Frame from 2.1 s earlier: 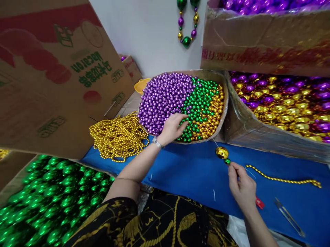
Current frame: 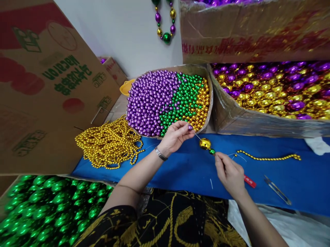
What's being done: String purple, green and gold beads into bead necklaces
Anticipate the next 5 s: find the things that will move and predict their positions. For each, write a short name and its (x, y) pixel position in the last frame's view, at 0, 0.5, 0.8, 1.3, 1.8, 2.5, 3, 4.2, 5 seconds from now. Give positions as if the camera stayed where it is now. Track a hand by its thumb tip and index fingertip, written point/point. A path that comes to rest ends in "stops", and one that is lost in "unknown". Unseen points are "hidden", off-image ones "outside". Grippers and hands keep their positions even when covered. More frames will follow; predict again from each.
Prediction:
long beading needle with thread: (201, 140) (197, 162) (182, 166) (177, 159) (171, 163) (184, 162) (185, 161) (191, 161) (196, 162)
small green bead: (212, 152) (201, 164) hidden hidden hidden hidden hidden hidden hidden
medium gold oval bead: (205, 144) (198, 158) hidden hidden hidden (203, 170) stops
small purple bead: (190, 128) (193, 155) (194, 160) (195, 169) stops
large green oval bead: hidden hidden hidden hidden (92, 184) (164, 151) (162, 150) (175, 156) (181, 156)
left hand: (189, 125)/(188, 126) (189, 153)/(188, 153) (172, 166)/(174, 165) (99, 203)/(96, 204) (76, 177)/(92, 176) (156, 142)/(165, 143) (156, 142)/(163, 141) (180, 162)/(177, 146) (186, 167)/(184, 146)
right hand: (216, 158)/(214, 155) (204, 165)/(201, 160) (188, 169)/(186, 166) (189, 167)/(187, 168) (183, 174)/(183, 172) (197, 174)/(194, 172) (199, 172)/(196, 170) (198, 168)/(196, 168) (204, 169)/(201, 168)

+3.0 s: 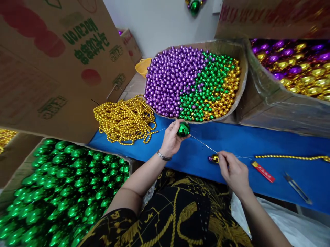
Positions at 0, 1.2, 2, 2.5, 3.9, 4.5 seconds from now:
long beading needle with thread: (205, 145) (211, 146) (216, 148) (218, 147) (219, 146) (219, 144)
large green oval bead: (183, 130) (199, 137) (207, 137) (210, 135) (214, 134) (211, 131)
left hand: (179, 120)/(184, 121) (205, 142)/(201, 127) (212, 148)/(210, 127) (214, 145)/(211, 125) (217, 144)/(216, 125) (217, 137)/(210, 123)
right hand: (220, 157)/(217, 155) (219, 154)/(215, 153) (225, 155)/(221, 154) (226, 154)/(222, 154) (227, 154)/(222, 154) (228, 153)/(223, 151)

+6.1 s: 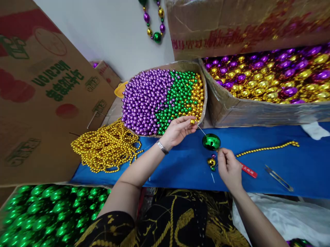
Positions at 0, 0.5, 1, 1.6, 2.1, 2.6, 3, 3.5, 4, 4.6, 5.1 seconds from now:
long beading needle with thread: (205, 134) (202, 138) (196, 141) (207, 137) (217, 134) (213, 134) (200, 137) (196, 137) (195, 140) (194, 142) (195, 144)
large green oval bead: (211, 142) (208, 144) (204, 147) (199, 156) (207, 157) stops
small gold bead: (193, 122) (191, 128) (185, 132) (196, 157) hidden hidden hidden hidden hidden hidden hidden
medium purple oval bead: hidden hidden hidden hidden hidden (236, 76) (186, 114) (177, 122) (177, 126) (181, 131) (182, 134)
left hand: (192, 121)/(195, 119) (191, 126)/(195, 124) (184, 129)/(189, 128) (192, 149)/(193, 149) (233, 105)/(235, 115) (243, 78)/(243, 72) (183, 110)/(186, 109) (180, 125)/(180, 116) (181, 132)/(183, 119) (186, 138)/(183, 127) (186, 141)/(185, 128)
right hand: (219, 154)/(216, 154) (217, 155)/(214, 155) (212, 158)/(210, 157) (207, 160)/(204, 157) (213, 145)/(208, 145) (217, 148)/(211, 144) (207, 151)/(203, 147) (206, 151)/(202, 147) (205, 152)/(201, 147) (203, 152)/(199, 148) (203, 153)/(199, 150)

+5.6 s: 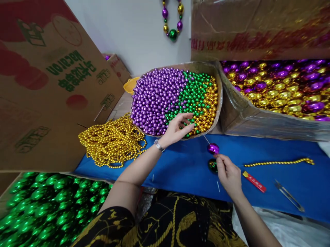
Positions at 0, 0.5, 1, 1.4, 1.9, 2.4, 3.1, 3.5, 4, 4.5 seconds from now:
long beading needle with thread: (208, 142) (207, 140) (205, 140) (221, 138) (231, 136) (211, 137) (206, 138) (205, 142) (210, 143) (208, 142)
medium purple oval bead: (213, 149) (213, 149) (211, 150) (226, 151) (236, 150) (218, 149) (212, 148) stops
small green bead: hidden (199, 122) (198, 128) (224, 145) (233, 142) (214, 141) (207, 142) (207, 144) stops
medium gold oval bead: hidden hidden hidden hidden (272, 88) (206, 121) (202, 131) (201, 135) (207, 138) (205, 137)
left hand: (196, 129)/(197, 120) (198, 120)/(199, 119) (198, 127)/(195, 125) (251, 104)/(255, 97) (269, 98)/(280, 88) (206, 119)/(204, 114) (205, 136)/(201, 124) (205, 143)/(202, 131) (183, 113)/(185, 113) (183, 126)/(185, 128)
right hand: (217, 160)/(214, 157) (217, 160)/(214, 156) (216, 160)/(212, 156) (229, 160)/(224, 158) (240, 161)/(234, 157) (222, 160)/(218, 156) (216, 160)/(213, 155) (216, 159)/(214, 157) stops

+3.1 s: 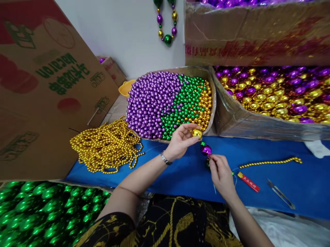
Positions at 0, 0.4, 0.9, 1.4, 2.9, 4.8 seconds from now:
large green oval bead: (208, 163) (208, 163) (208, 163) (208, 163) hidden (164, 144)
medium purple oval bead: (207, 150) (207, 151) (209, 153) (207, 152) hidden (156, 152)
medium gold oval bead: (196, 134) (195, 138) (202, 140) (200, 139) (198, 158) hidden
left hand: (199, 139)/(196, 127) (200, 145)/(197, 134) (179, 116)/(180, 116) (178, 129)/(180, 130) (206, 147)/(205, 145) (181, 153)/(181, 145)
right hand: (212, 161)/(208, 156) (211, 161)/(209, 159) (210, 161)/(210, 160) (210, 161)/(209, 160) (204, 155)/(199, 147) (248, 166)/(250, 164)

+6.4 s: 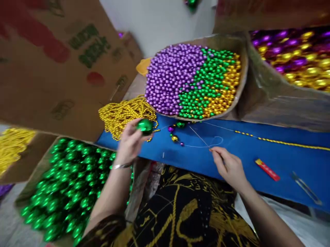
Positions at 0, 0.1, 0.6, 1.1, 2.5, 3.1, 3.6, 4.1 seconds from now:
long beading needle with thread: (200, 137) (195, 140) (202, 141) (207, 146) (221, 128) (218, 130) (220, 143) (257, 126)
large green oval bead: (145, 126) (167, 124) (184, 125) (196, 136) (227, 138) (224, 140) (220, 144) (243, 139)
small gold bead: hidden hidden hidden hidden (214, 109) (213, 118) (220, 137) hidden
left hand: (148, 131)/(151, 122) (157, 124)/(161, 118) (182, 127)/(182, 118) (199, 148)/(192, 124) (214, 105)/(216, 105) (213, 118)/(216, 114) (221, 135)/(219, 134) (321, 102)/(301, 109)
right hand: (212, 153)/(208, 151) (210, 155)/(207, 153) (218, 156)/(215, 153) (215, 154)/(211, 151) (234, 151)/(231, 150) (233, 153)/(229, 152) (226, 153)/(222, 152) (253, 135)/(243, 135)

